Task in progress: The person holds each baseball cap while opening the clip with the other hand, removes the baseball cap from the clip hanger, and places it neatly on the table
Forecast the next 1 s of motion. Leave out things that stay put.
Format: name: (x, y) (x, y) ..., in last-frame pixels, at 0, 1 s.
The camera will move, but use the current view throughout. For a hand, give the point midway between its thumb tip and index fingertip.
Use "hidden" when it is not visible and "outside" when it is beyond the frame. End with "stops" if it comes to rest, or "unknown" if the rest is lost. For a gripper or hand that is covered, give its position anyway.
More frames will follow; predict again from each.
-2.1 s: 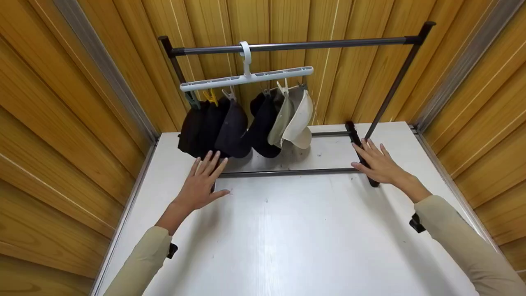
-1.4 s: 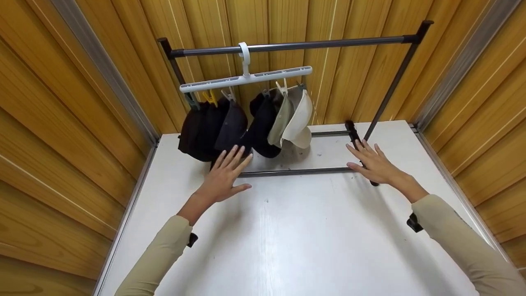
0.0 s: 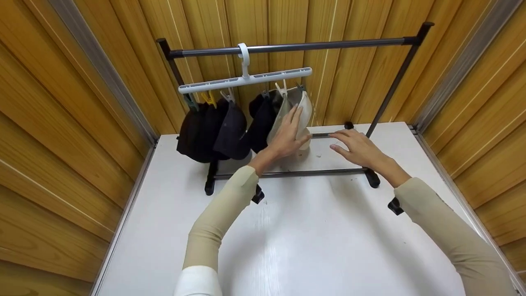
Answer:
white baseball cap: (304, 118) (310, 127)
right hand: (335, 144) (337, 120)

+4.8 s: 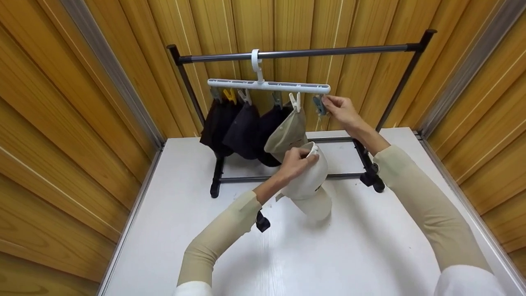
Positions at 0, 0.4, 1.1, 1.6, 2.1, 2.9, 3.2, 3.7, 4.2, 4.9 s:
white baseball cap: (308, 183) (306, 188) (292, 200) (258, 201) (234, 198) (214, 196) (213, 196) (208, 193) (201, 197) (201, 197)
left hand: (322, 159) (319, 167) (302, 180) (259, 180) (223, 185) (198, 184) (198, 185) (194, 178) (203, 162) (249, 157)
right hand: (325, 101) (331, 105) (349, 123) (356, 139) (361, 146) (357, 154) (361, 157) (358, 165) (358, 167) (346, 164)

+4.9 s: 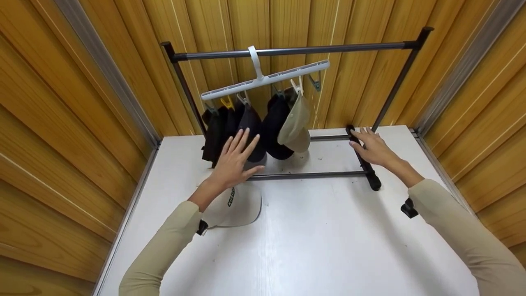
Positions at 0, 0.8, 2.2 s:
left hand: (265, 154) (301, 134) (303, 119)
right hand: (355, 140) (346, 135) (342, 129)

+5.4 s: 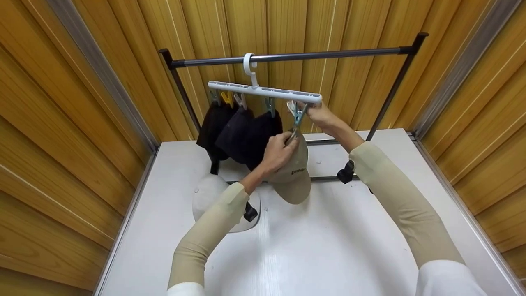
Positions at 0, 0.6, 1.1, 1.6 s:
khaki baseball cap: (291, 169) (293, 182) (290, 194) (282, 198)
left hand: (302, 144) (301, 160) (300, 173) (291, 183)
right hand: (297, 104) (305, 100) (322, 116) (334, 127)

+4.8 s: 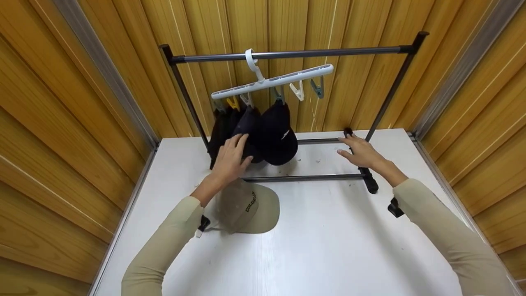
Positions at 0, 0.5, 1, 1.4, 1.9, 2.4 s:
black cap with white logo: (278, 135) (278, 135) (280, 141) (279, 146) stops
left hand: (254, 147) (275, 119) (281, 117) (281, 121) (283, 124) (282, 125)
right hand: (343, 148) (334, 145) (317, 128) (303, 105) (285, 101) (282, 102)

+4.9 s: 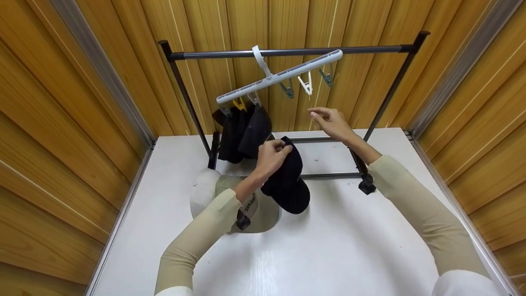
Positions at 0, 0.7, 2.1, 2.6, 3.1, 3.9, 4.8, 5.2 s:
black cap with white logo: hidden (283, 191) (269, 203) (265, 205) stops

